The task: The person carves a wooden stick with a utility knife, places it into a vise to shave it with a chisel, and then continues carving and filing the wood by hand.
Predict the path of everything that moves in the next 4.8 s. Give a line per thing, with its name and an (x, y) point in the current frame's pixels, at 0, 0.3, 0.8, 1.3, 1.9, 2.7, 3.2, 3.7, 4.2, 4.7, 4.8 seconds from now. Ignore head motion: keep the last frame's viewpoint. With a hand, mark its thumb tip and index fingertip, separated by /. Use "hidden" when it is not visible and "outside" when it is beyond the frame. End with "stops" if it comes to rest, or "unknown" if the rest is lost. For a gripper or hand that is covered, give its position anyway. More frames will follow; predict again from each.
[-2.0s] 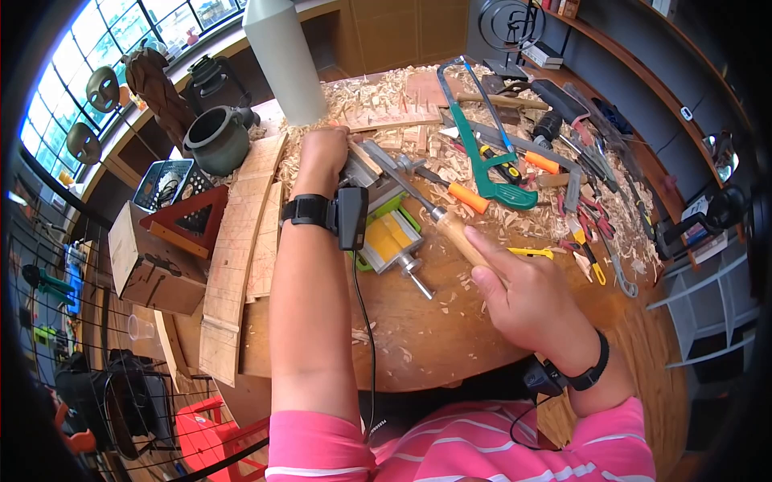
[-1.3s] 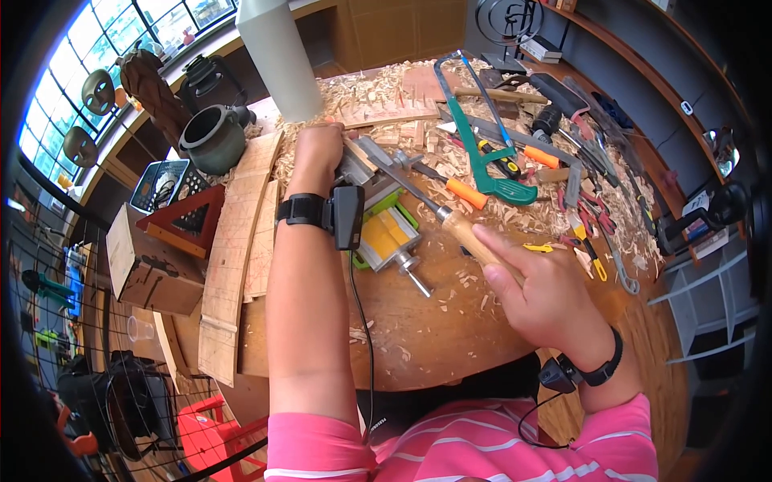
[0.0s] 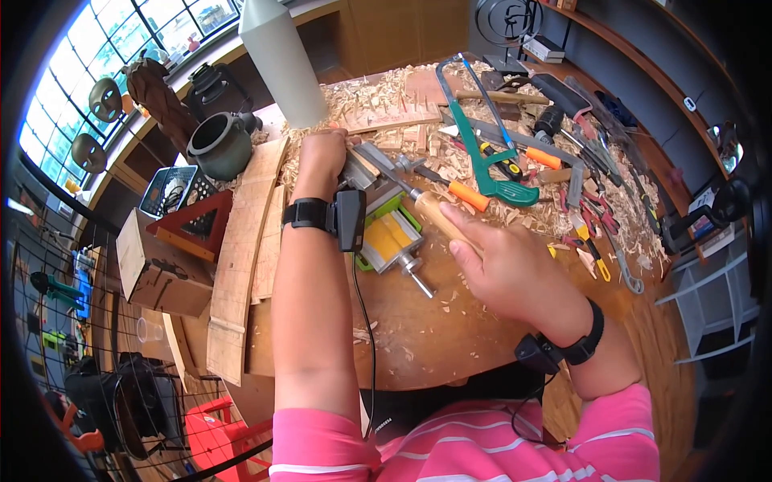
wood-handled chisel: (416, 195) (420, 198) (413, 193) (410, 189) (455, 183) (464, 218) (462, 224) (456, 226) (459, 207) (512, 225) (514, 230)
thin carved wooden stick: (362, 161) (362, 162) (359, 160) (360, 161) (363, 159) (363, 159) (363, 159) (363, 159) (355, 149) (329, 129) (343, 156)
left hand: (346, 128)/(355, 133) (344, 127)/(356, 133) (340, 125)/(353, 132) (342, 126)/(355, 135) (327, 129)/(326, 128) (372, 184)/(312, 134) (397, 191)/(316, 143) (391, 189)/(317, 146) (328, 141)/(302, 129) (294, 101)/(302, 91) (308, 126)/(318, 112)
right hand: (459, 246)/(449, 204) (463, 252)/(452, 206) (451, 246)/(443, 204) (449, 238)/(438, 197) (492, 232)/(483, 208) (504, 264)/(499, 230) (507, 274)/(499, 233) (498, 280)/(491, 235) (494, 263)/(493, 226) (537, 271)/(535, 243) (540, 273)/(536, 249)

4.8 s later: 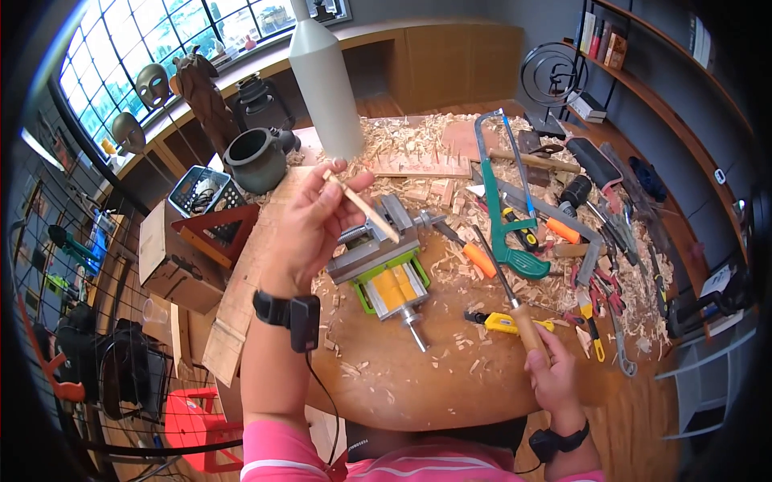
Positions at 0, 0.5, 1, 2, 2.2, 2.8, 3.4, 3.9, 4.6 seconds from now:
wood-handled chisel: (515, 304) (487, 329) (492, 326) (490, 328) (489, 328) (489, 328) (486, 328) (484, 331) (476, 331)
thin carved wooden stick: (364, 207) (393, 255) (394, 264) (381, 274) (387, 271) (386, 268) (372, 258) (378, 196) (380, 200)
left hand: (334, 179)/(346, 164) (352, 228)/(363, 229) (337, 236)/(354, 240) (335, 245)/(352, 228) (334, 244)/(350, 232) (330, 244)/(347, 237) (327, 235)/(340, 220) (357, 169)/(364, 168) (366, 174)/(373, 175)
right hand: (530, 350)/(533, 324) (500, 376)/(513, 347) (499, 374)/(516, 349) (498, 375)/(513, 350) (496, 375)/(514, 351) (497, 375)/(514, 349) (497, 375)/(513, 351) (496, 374)/(513, 356) (494, 374)/(506, 354)

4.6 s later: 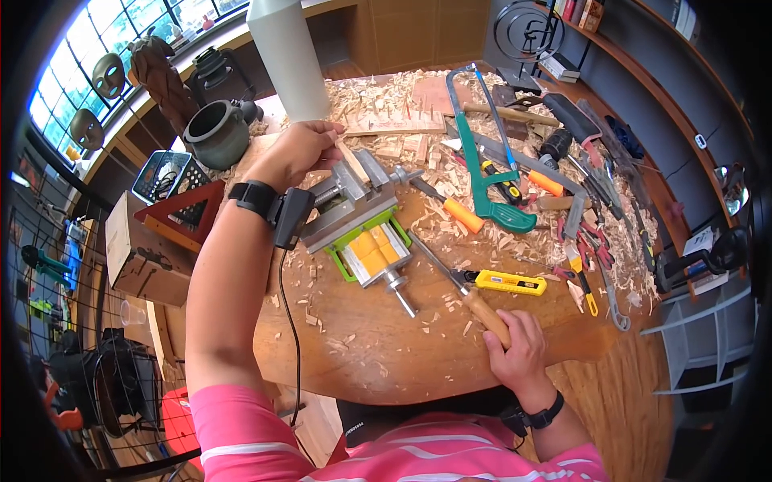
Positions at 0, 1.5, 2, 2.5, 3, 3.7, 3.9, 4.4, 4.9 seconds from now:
thin carved wooden stick: (351, 160) (356, 164) (363, 164) (366, 161) (364, 161) (368, 161) stops
metal vise with green base and crank: (361, 221) (361, 221) (361, 221) (350, 225) (342, 228) (357, 222) (354, 223) (349, 225) (340, 229)
left hand: (334, 133)/(342, 134) (336, 135)/(343, 138) (281, 165)/(280, 160) (268, 219)/(285, 222) (263, 265)/(275, 237) (259, 211)/(282, 225) (254, 220)/(276, 247) (267, 246)/(283, 242) (242, 220)/(280, 216)
right hand: (490, 335)/(501, 313) (340, 146)/(346, 141) (340, 149)/(342, 147) (339, 146)/(341, 140) stops

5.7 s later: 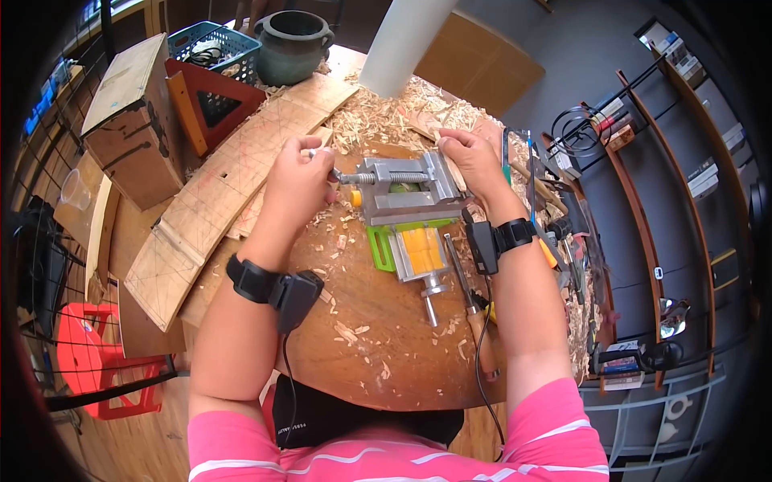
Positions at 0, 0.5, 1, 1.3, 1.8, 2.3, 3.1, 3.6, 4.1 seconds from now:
left hand: (326, 146)/(329, 164) (340, 170)/(345, 191) (358, 165)/(350, 177) (350, 189)/(351, 182) (366, 183)/(379, 149) (363, 219)/(363, 185) (353, 202)/(346, 182) (347, 198)/(348, 183) (342, 188)/(350, 183)

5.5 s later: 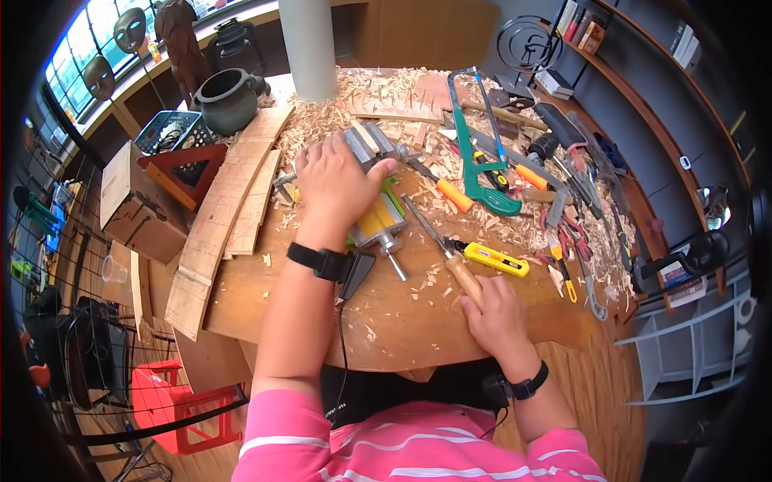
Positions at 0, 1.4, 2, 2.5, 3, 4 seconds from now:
wood-handled chisel: (450, 255) (435, 222) (427, 226) (425, 222) (426, 220) (428, 228)
left hand: (389, 162)/(334, 133) (382, 167)/(342, 142) (381, 173)/(339, 135) (384, 169)/(342, 144) (382, 164)/(344, 148) (381, 172)/(340, 140)
right hand: (466, 299)/(478, 278) (465, 290)/(463, 247) (459, 299)/(455, 251) (457, 296)/(452, 245) (455, 292)/(450, 243) (465, 305)/(456, 256)

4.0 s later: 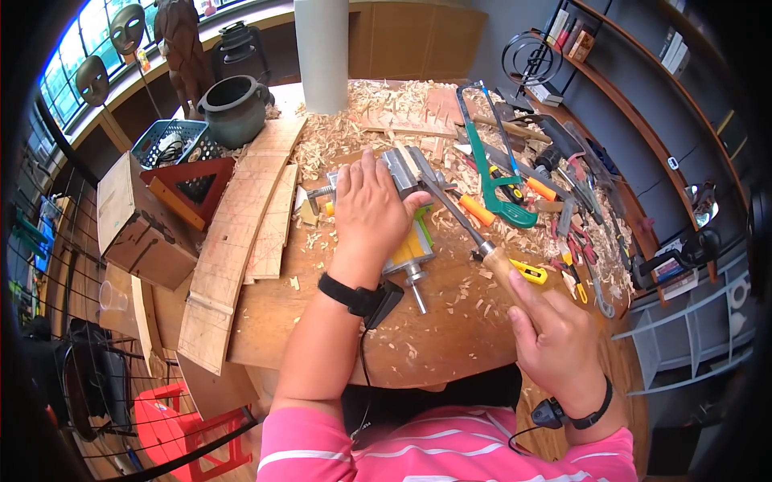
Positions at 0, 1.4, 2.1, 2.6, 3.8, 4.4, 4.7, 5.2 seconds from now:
wood-handled chisel: (485, 248) (464, 208) (480, 209) (480, 216) (478, 213) (484, 252) (479, 252) (471, 228)
right hand: (520, 317)/(514, 273) (506, 270)/(496, 225) (520, 270)/(509, 225) (516, 280)/(510, 236) (519, 277)/(508, 236) (518, 321)/(510, 273) (514, 320)/(504, 272) (508, 292)/(497, 240)

